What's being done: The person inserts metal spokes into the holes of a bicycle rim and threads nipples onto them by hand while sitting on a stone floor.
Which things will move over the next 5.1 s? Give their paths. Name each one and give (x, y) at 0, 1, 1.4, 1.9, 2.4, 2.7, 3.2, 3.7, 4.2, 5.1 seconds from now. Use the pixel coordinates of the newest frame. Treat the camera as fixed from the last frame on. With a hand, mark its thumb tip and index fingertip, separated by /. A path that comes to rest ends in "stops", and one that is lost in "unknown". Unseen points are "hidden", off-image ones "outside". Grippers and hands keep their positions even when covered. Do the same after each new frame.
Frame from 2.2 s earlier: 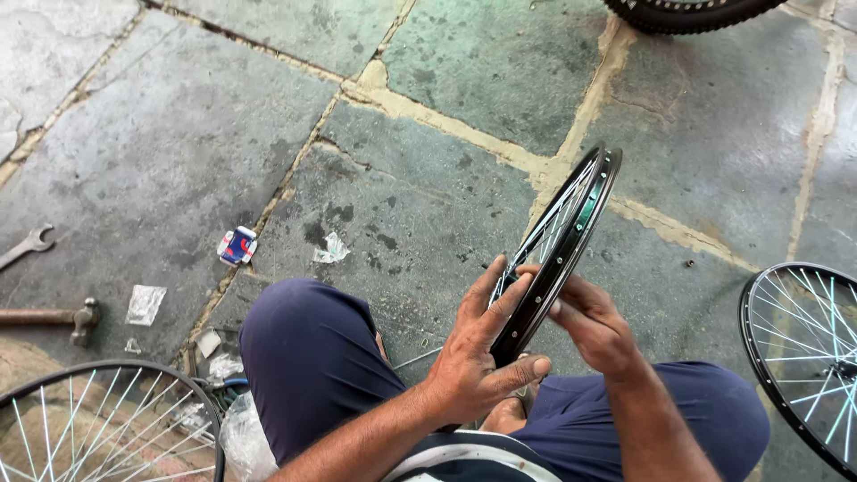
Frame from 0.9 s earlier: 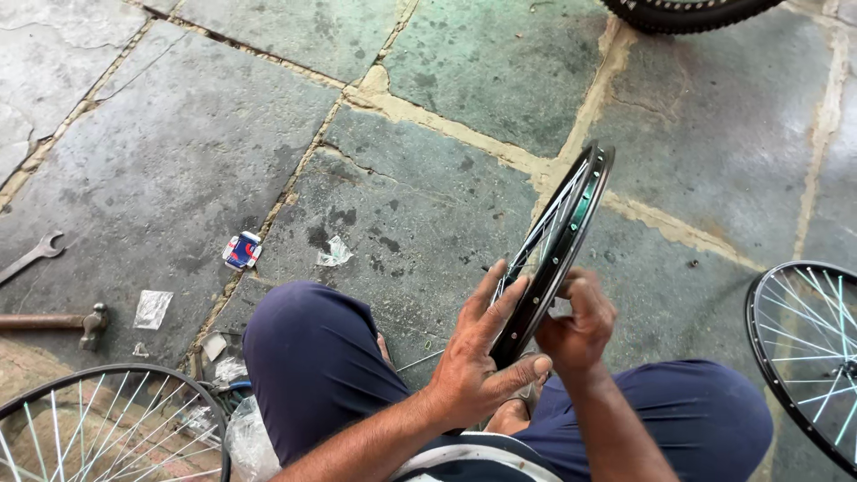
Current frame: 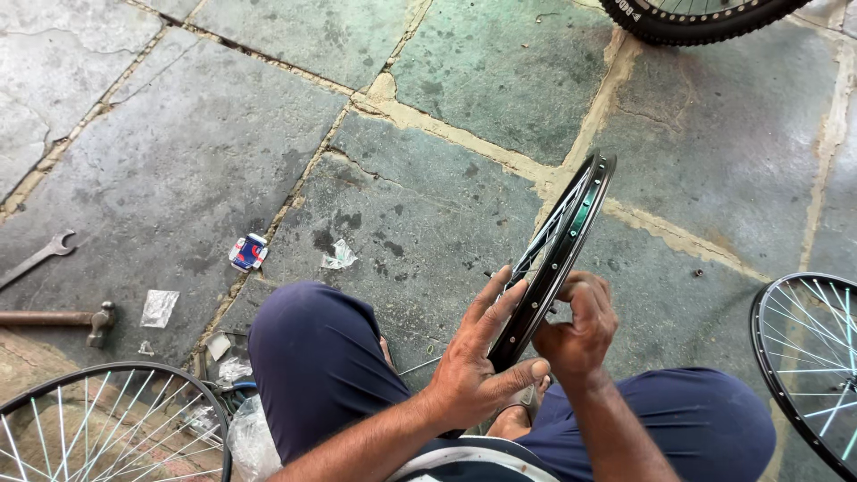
left hand: (543, 373)/(520, 283) (529, 372)/(510, 274) (533, 377)/(498, 280) (538, 383)/(491, 276) (533, 379)/(492, 279) (534, 382)/(482, 275) (533, 376)/(488, 277) stops
right hand: (526, 294)/(547, 288) (550, 295)/(530, 283) (510, 308)/(530, 299) (556, 326)/(521, 292) (507, 317)/(499, 294) (515, 319)/(499, 298) (525, 311)/(542, 302) (529, 326)/(519, 293) (535, 312)/(532, 293) (548, 321)/(529, 290)

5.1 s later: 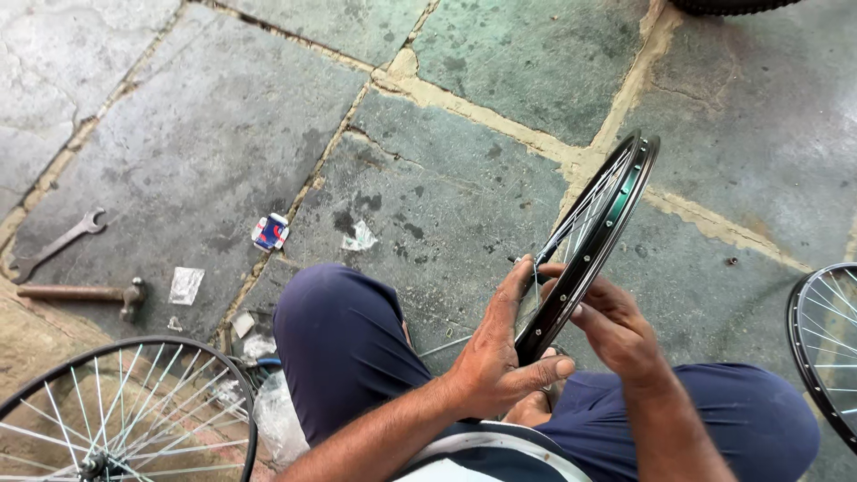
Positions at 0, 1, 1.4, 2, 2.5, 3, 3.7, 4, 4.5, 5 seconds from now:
black spoked bicycle wheel rim: (584, 249) (583, 250) (582, 252) (587, 254) (583, 253) (581, 251) (583, 251) (577, 253) (581, 256) (570, 260)
left hand: (564, 369)/(517, 265) (563, 373)/(518, 268) (564, 375)/(519, 267) (567, 375)/(522, 269) (563, 371)/(519, 265) (564, 368)/(518, 266) (566, 369)/(520, 267) (562, 367)/(518, 267) (563, 373)/(520, 271) (573, 331)/(531, 225)
right hand: (575, 314)/(556, 282) (549, 311)/(564, 288) (561, 308)/(552, 287) (538, 292)/(575, 306) (561, 325)/(552, 283) (548, 308)/(561, 293) (527, 293)/(576, 293) (549, 306)/(551, 283) (536, 317)/(552, 282) (568, 312)/(561, 286)

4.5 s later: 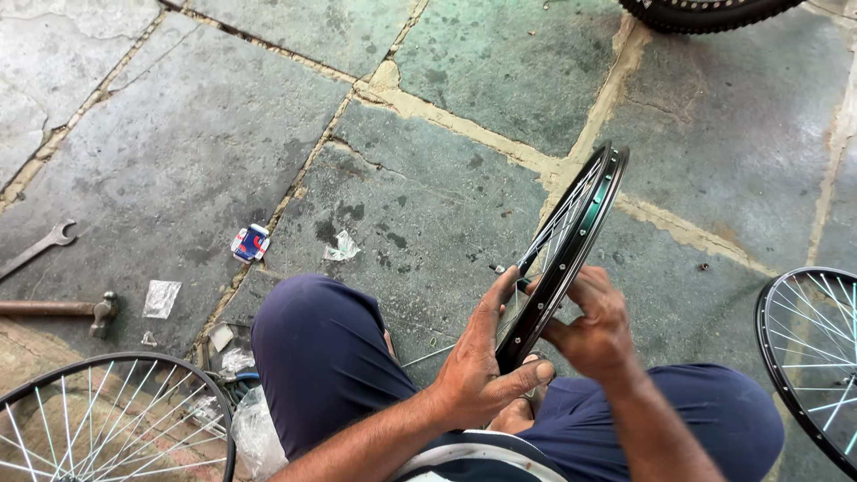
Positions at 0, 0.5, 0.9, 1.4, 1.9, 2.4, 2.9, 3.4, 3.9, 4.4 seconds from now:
black spoked bicycle wheel rim: (561, 257) (551, 262) (533, 266) (553, 261) (548, 252) (551, 255) (559, 258) stops
left hand: (547, 373)/(502, 274) (556, 331)/(512, 228) (519, 342)/(510, 246) (544, 364)/(505, 259) (544, 364)/(496, 255) (541, 367)/(492, 260) stops
right hand: (520, 319)/(534, 284) (551, 313)/(543, 288) (558, 306)/(559, 290) (525, 276)/(547, 271) (544, 296)/(559, 263) (540, 309)/(526, 274) (566, 308)/(556, 282) (523, 302)/(538, 277) (511, 296)/(512, 265) (517, 289)/(548, 293)

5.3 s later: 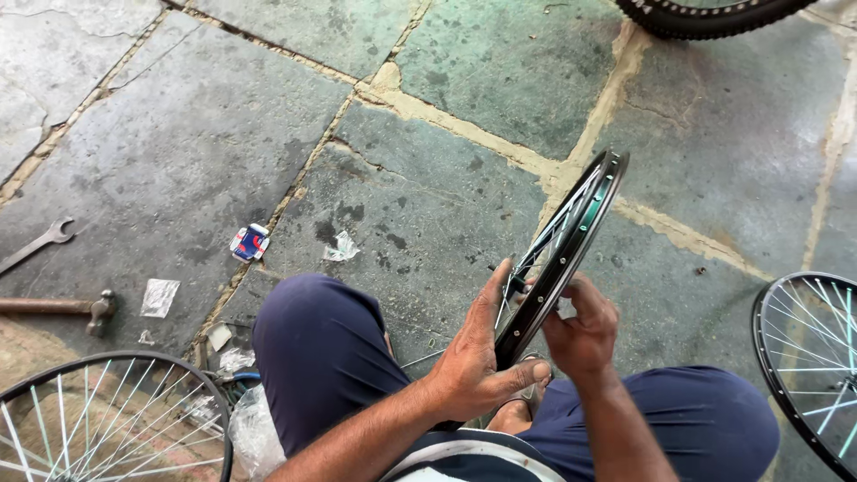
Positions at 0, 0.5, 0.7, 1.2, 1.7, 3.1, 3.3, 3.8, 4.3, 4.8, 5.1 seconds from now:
black spoked bicycle wheel rim: (558, 260) (561, 258) (560, 258) (557, 260) (544, 258) (538, 260) (536, 259) (542, 260) (545, 264) (526, 274) (539, 263)
small metal spoke wrench: hidden hidden (559, 305) (552, 304) (546, 303) hidden hidden hidden hidden (550, 273) hidden
left hand: (544, 371)/(496, 267) (547, 370)/(499, 266) (547, 370)/(501, 265) (545, 369)/(499, 267) (527, 364)/(520, 263) (519, 356)/(489, 252) (520, 361)/(489, 254) (525, 361)/(492, 254) (521, 364)/(494, 256) (545, 293)/(536, 194) (516, 361)/(515, 259)
right hand: (532, 296)/(540, 284) (523, 299)/(550, 278) (524, 295)/(555, 292) (536, 316)/(532, 282) (529, 314)/(537, 292) (527, 303)/(522, 251) (521, 298)/(524, 267) (532, 294)/(529, 277) (515, 279)/(551, 279) (560, 289)/(557, 270) (540, 299)/(539, 279)

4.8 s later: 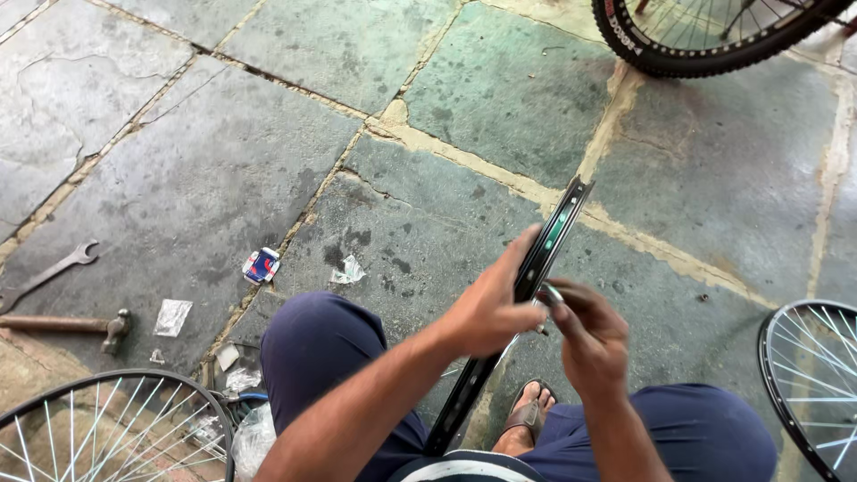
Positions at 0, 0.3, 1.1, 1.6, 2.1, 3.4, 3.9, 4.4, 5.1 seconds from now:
black spoked bicycle wheel rim: (525, 292) (537, 282) (539, 288) (545, 285) (545, 283) (553, 282) (561, 296) (555, 283) (553, 283)
small metal spoke wrench: (550, 293) hidden hidden (547, 331) hidden (557, 329) (566, 341) hidden hidden
left hand: (543, 310)/(534, 216) (516, 376)/(514, 277) (510, 386)/(494, 282) (509, 386)/(499, 283) (509, 386)/(494, 284) (528, 386)/(503, 285) (534, 400)/(505, 299) (525, 390)/(496, 289) (522, 389)/(497, 289)
right hand: (560, 308)/(557, 290) (541, 318)/(539, 298) (531, 320)/(525, 300) (528, 308)/(551, 319) (537, 324)/(523, 296) (530, 325)/(536, 305) (535, 330)/(551, 312) (547, 330)/(528, 304) (545, 331)/(531, 310)

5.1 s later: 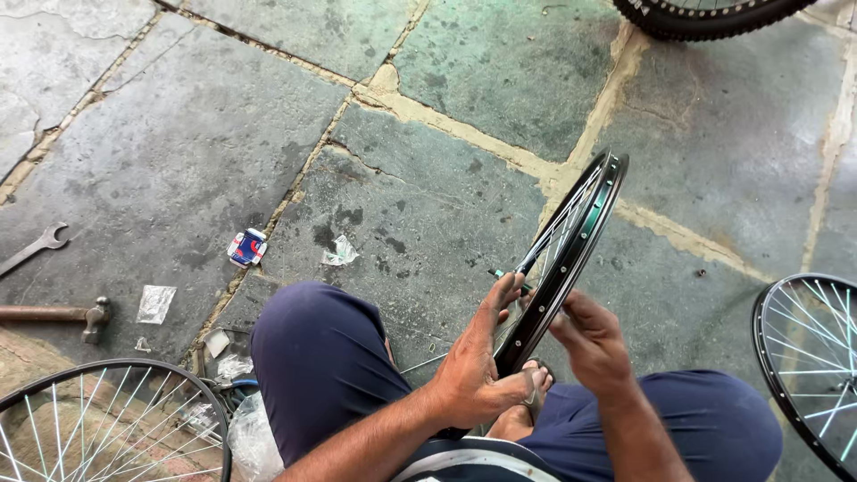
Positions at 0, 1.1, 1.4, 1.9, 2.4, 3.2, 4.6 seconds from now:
black spoked bicycle wheel rim: (561, 265) (558, 266) (557, 261) (563, 262) (553, 268) (549, 261) (543, 266)
left hand: (530, 377)/(503, 273) (529, 376)/(502, 278) (529, 372)/(496, 274) (533, 376)/(502, 274) (554, 347)/(515, 244) (524, 357)/(523, 258) (545, 347)/(518, 262)
right hand: (552, 315)/(537, 293) (522, 324)/(538, 292) (521, 310)/(547, 302) (535, 331)/(532, 297) (556, 326)/(548, 301) (551, 293)/(543, 267) (519, 292)/(539, 289)

